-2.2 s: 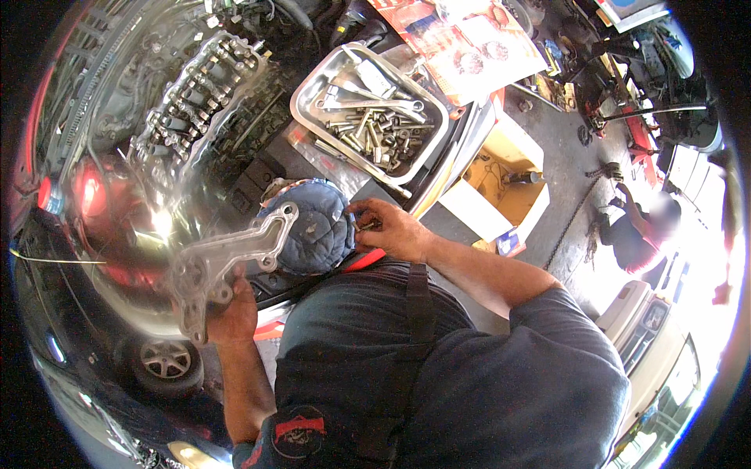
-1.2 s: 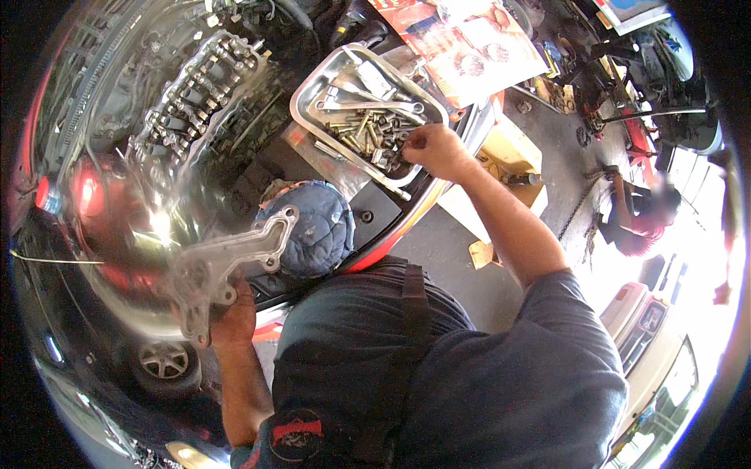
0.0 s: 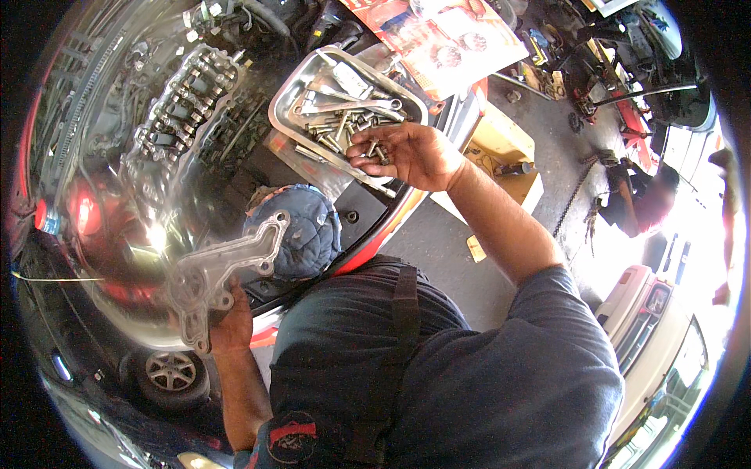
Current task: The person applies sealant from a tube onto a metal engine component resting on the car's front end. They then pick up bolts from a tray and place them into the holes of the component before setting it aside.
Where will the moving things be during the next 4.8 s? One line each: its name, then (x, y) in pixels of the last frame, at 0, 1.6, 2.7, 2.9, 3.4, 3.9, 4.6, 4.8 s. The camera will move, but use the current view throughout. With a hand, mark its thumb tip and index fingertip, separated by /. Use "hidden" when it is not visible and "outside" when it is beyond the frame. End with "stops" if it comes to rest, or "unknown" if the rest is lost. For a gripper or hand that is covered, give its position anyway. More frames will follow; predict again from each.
metal water pump with pulley: (208, 278) (158, 333) (127, 303) (133, 299) (140, 288) (126, 304) (130, 334) (123, 319)
handful of steel bolts: (375, 150) (343, 204) hidden hidden (268, 230) (294, 215) hidden hidden
left hand: (192, 290)/(198, 267) (141, 357)/(139, 326) (107, 318)/(114, 289) (116, 312)/(119, 287) (127, 308)/(127, 279) (120, 325)/(116, 299) (145, 342)/(111, 323) (132, 330)/(100, 296)
right hand: (386, 129)/(357, 140) (341, 204)/(346, 193) outside outside/(191, 468) (277, 221)/(276, 210) (304, 217)/(303, 202) (143, 374)/(130, 365) (142, 380)/(124, 373)

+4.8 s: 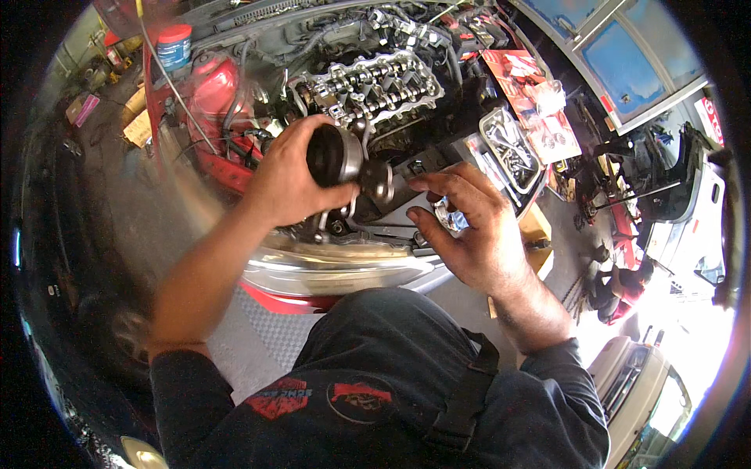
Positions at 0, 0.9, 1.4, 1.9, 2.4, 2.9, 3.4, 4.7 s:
metal water pump with pulley: (346, 166) (340, 158) (356, 217) (400, 217) (387, 198) (370, 171) stops
left hand: (346, 185)/(327, 124) (285, 145)/(357, 139) (330, 204)/(396, 208) (364, 225)/(370, 216) (389, 213)/(384, 199) (352, 164)/(359, 172) (366, 170)/(344, 158) (363, 166)/(342, 168)
right hand: (419, 216)/(419, 187) (381, 214)/(357, 205) (418, 200)/(389, 195) (437, 194)/(400, 186) (416, 193)/(409, 186) (387, 168)/(379, 172) (376, 198)/(371, 179) (374, 180)/(374, 170)

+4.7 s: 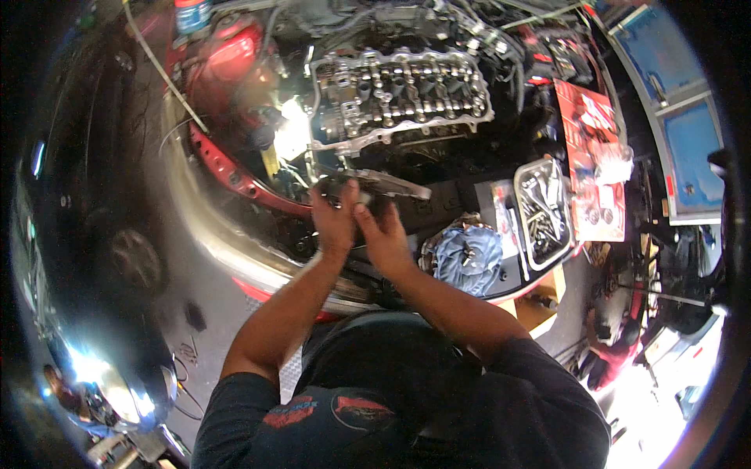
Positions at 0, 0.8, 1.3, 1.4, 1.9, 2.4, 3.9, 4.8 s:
metal water pump with pulley: (356, 189) (399, 172) (402, 164) (405, 165) (436, 198) (586, 299) (531, 349) (486, 352)
left hand: (352, 186)/(334, 178) (335, 199)/(329, 179) (353, 222)/(352, 200) (332, 238)/(339, 211) (271, 340)/(274, 338) (416, 289)/(413, 280) (247, 149)/(238, 148) (270, 103)/(271, 97)
right hand: (356, 208)/(368, 190) (399, 163)/(406, 164) (401, 165)/(408, 172) (403, 160)/(405, 168) (468, 192)/(443, 176) (608, 319)/(592, 292) (558, 350)/(534, 325) (520, 365)/(507, 334)

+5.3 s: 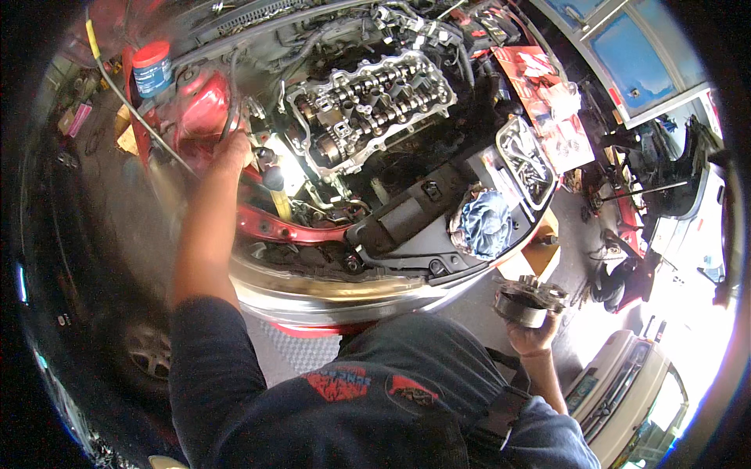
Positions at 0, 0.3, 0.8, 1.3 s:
metal water pump with pulley: (526, 300) (535, 310) (531, 322) (469, 340)
left hand: (249, 153)/(239, 142) (253, 144)/(238, 143) (435, 399)/(425, 404) (347, 345)/(348, 351)
right hand: (556, 307)/(536, 280) (565, 314)/(540, 289) (535, 317)/(511, 315) (477, 337)/(467, 337)

